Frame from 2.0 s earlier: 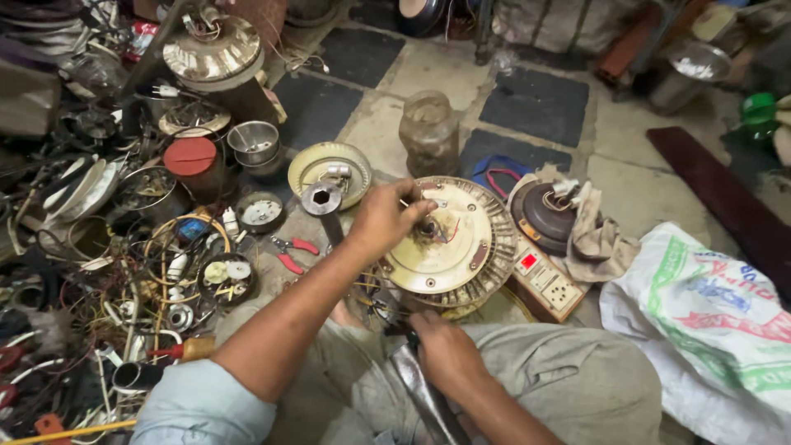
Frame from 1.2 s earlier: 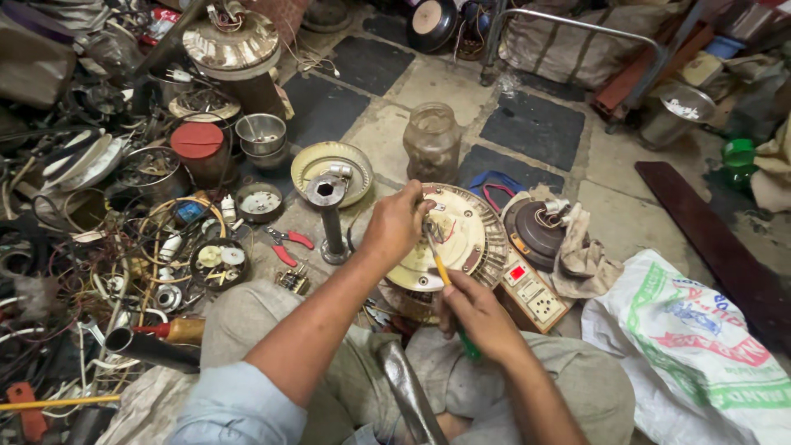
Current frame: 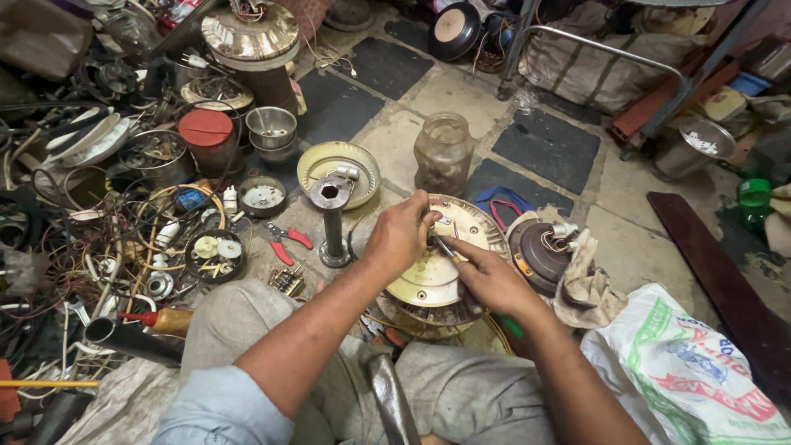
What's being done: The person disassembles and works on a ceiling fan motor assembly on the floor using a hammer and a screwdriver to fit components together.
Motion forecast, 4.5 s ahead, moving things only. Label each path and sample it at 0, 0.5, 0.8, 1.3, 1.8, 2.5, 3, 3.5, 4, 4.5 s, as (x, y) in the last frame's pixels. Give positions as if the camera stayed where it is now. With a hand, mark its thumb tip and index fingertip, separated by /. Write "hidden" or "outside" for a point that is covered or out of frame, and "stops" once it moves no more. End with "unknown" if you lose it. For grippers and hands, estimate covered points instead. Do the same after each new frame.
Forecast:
green-handled screwdriver with yellow shaft: (480, 286) (479, 268) (481, 267) (480, 266) (482, 268) (482, 266) (484, 266) (483, 266) (478, 267) (479, 273)
right hand: (460, 267)/(446, 241) (451, 251)/(441, 236) (451, 252)/(442, 238) (451, 252)/(441, 238) (453, 253)/(443, 240) (453, 251)/(443, 241) (454, 254)/(444, 241) (455, 253)/(445, 242) (451, 252)/(444, 240) (448, 252)/(444, 237)

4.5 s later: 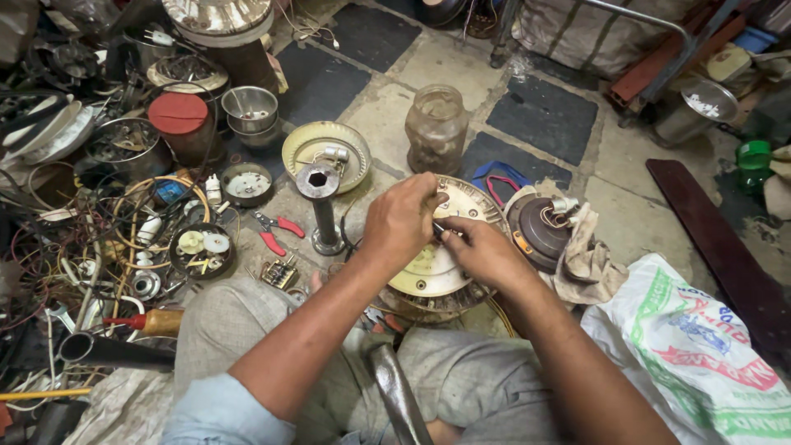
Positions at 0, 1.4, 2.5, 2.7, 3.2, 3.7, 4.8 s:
green-handled screwdriver with yellow shaft: (477, 257) hidden (412, 386) stops
cream ceiling fan motor with wires: (439, 241) (440, 245) (412, 232) (411, 235) (424, 235) stops
left hand: (439, 197)/(431, 191) (409, 177)/(407, 187) (417, 258)/(420, 244) (416, 270)/(415, 257) (430, 221)/(442, 199) (395, 213)/(398, 184) (398, 229)/(413, 214)
right hand: (445, 238)/(440, 222) (424, 356)/(423, 328) (464, 222)/(463, 221) (448, 215)/(454, 205) (447, 232)/(449, 224) (437, 237)/(436, 234) (429, 232)/(430, 237)

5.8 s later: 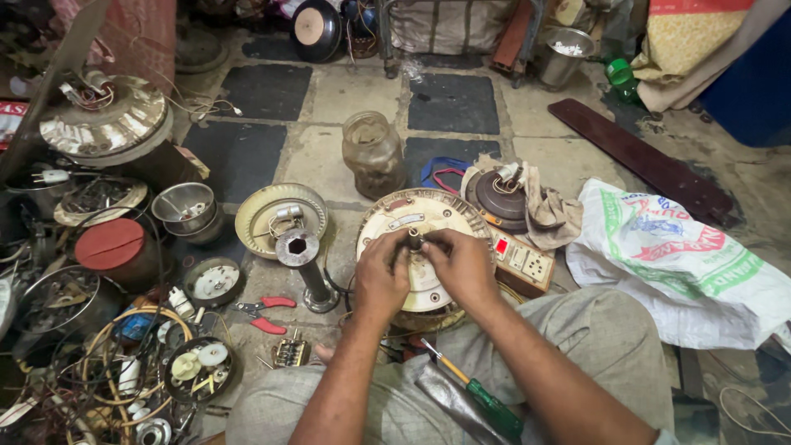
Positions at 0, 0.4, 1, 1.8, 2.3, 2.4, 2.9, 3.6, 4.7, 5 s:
green-handled screwdriver with yellow shaft: (471, 386) (471, 386) (471, 386) (471, 386) (471, 386) (471, 386) (471, 386) (471, 386) (478, 387) (473, 357)
cream ceiling fan motor with wires: (423, 250) (424, 251) (423, 251) (421, 251) (425, 248) (425, 247) (425, 247) (423, 257) (442, 255) (440, 256)
left hand: (402, 251)/(404, 232) (406, 253)/(402, 236) (402, 252)/(402, 236) (419, 246)/(398, 221) (416, 222)/(402, 227) (415, 219)/(401, 222) (425, 224)/(411, 217) (416, 223)/(406, 222) (412, 200)/(400, 206) (411, 200)/(399, 207)
right hand: (424, 248)/(428, 239) (429, 245)/(432, 244) (421, 250)/(423, 239) (425, 244)/(421, 225) (422, 242)/(425, 223) (422, 242)/(425, 224) (425, 240)/(427, 241) (425, 240)/(417, 231) (458, 369)/(449, 362) (455, 348)/(442, 331)

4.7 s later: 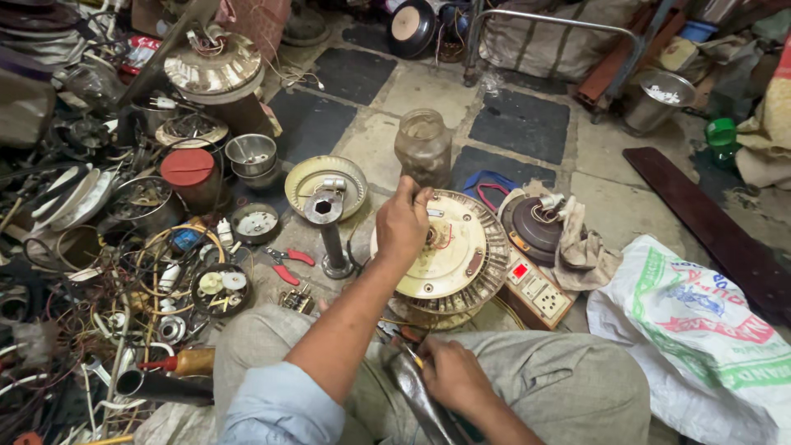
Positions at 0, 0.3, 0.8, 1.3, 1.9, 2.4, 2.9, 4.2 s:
green-handled screwdriver with yellow shaft: (442, 386) (443, 354) (482, 252) (499, 252) (493, 253) (493, 263) (508, 323) (434, 383)
left hand: (428, 190)/(417, 193) (428, 190)/(416, 194) (426, 189)/(414, 192) (424, 188)/(412, 191) (414, 187)/(407, 188) (414, 187)/(407, 188) (430, 189)/(418, 188) (411, 231)/(416, 219)
right hand: (429, 363)/(424, 354) (429, 339)/(424, 321) (449, 241)/(442, 225) (442, 239)/(433, 227) (436, 237)/(430, 231) (433, 236)/(431, 232) (483, 250)/(482, 246) (438, 243)/(437, 242)

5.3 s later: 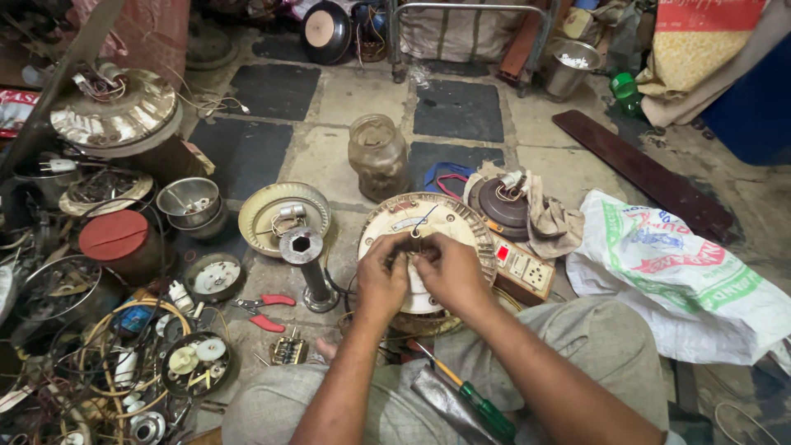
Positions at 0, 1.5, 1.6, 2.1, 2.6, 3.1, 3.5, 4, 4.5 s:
left hand: (402, 255)/(406, 235) (411, 256)/(410, 237) (413, 254)/(410, 234) (410, 249)/(407, 232) (414, 257)/(409, 227) (431, 229)/(413, 225) (427, 217)/(413, 221) (416, 206)/(407, 214) (413, 206)/(399, 210)
right hand: (423, 253)/(426, 247) (424, 240)/(424, 246) (424, 239)/(427, 246) (423, 247)/(421, 241) (422, 246)/(423, 246) (430, 246)/(425, 239) (429, 246)/(428, 241) (420, 249)/(413, 240) (444, 320)/(448, 305)

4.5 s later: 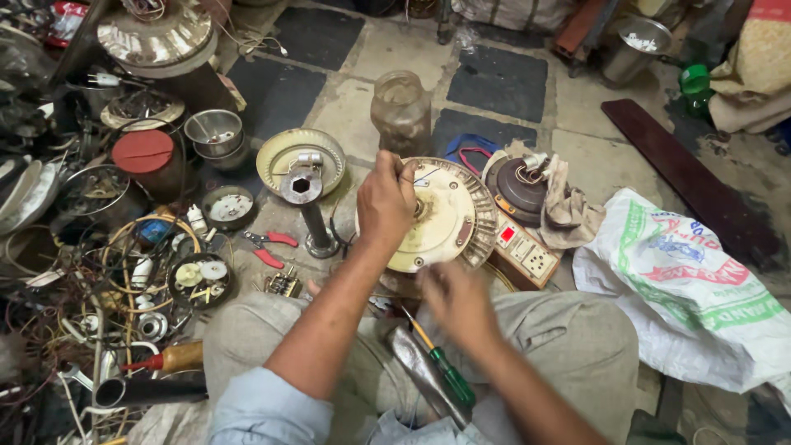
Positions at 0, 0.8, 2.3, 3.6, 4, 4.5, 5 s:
green-handled screwdriver with yellow shaft: (436, 355) (453, 328) (470, 226) (468, 228) (465, 226) (460, 299) (439, 364)
left hand: (412, 166)/(398, 168) (419, 170)/(409, 170) (412, 168)/(396, 164) (408, 163)/(394, 163) (408, 162)/(393, 161) (412, 174)/(395, 175) (427, 193)/(419, 165)
right hand: (422, 284)/(430, 271) (433, 302)/(436, 290) (432, 216)/(425, 205) (433, 218)/(425, 207) (430, 215)/(424, 205) (432, 269)/(429, 256) (433, 303)/(437, 284)

